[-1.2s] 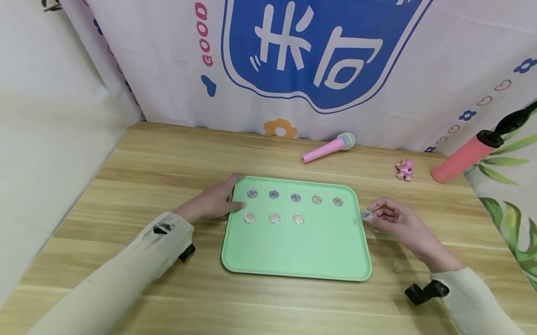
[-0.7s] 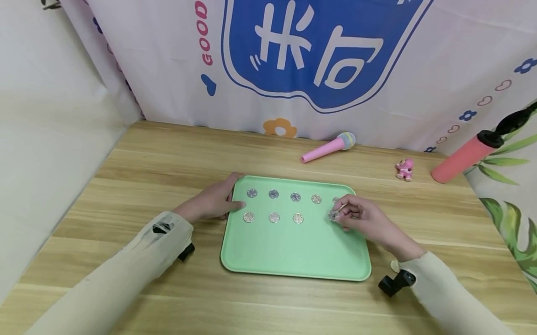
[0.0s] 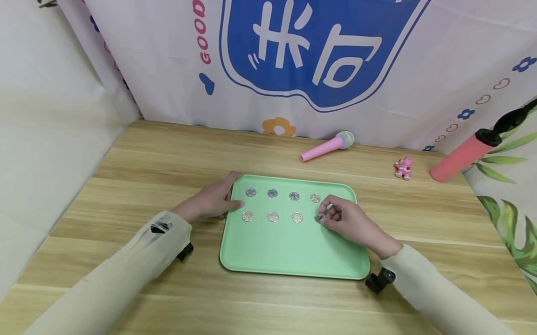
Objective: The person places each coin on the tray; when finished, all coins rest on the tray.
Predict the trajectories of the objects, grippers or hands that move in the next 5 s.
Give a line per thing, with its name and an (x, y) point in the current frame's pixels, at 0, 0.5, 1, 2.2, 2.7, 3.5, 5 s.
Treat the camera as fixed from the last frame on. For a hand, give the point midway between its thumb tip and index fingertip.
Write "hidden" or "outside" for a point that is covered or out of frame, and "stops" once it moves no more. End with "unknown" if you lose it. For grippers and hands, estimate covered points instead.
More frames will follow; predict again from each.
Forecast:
right hand: (314, 218) (312, 220) (318, 219) (387, 253) (386, 259) (388, 260) (385, 253)

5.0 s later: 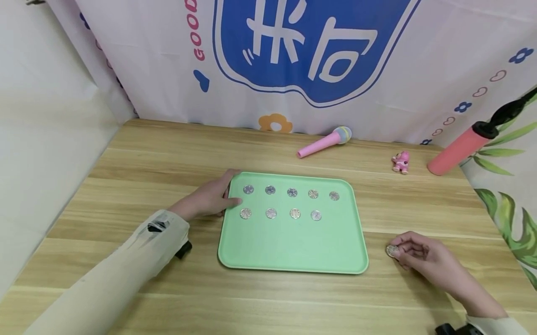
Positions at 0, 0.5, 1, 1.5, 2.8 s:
silver coin: (392, 250) (368, 226) (348, 213) (335, 216) (335, 218)
right hand: (383, 248) (359, 226) (339, 214) (327, 217) (328, 219)

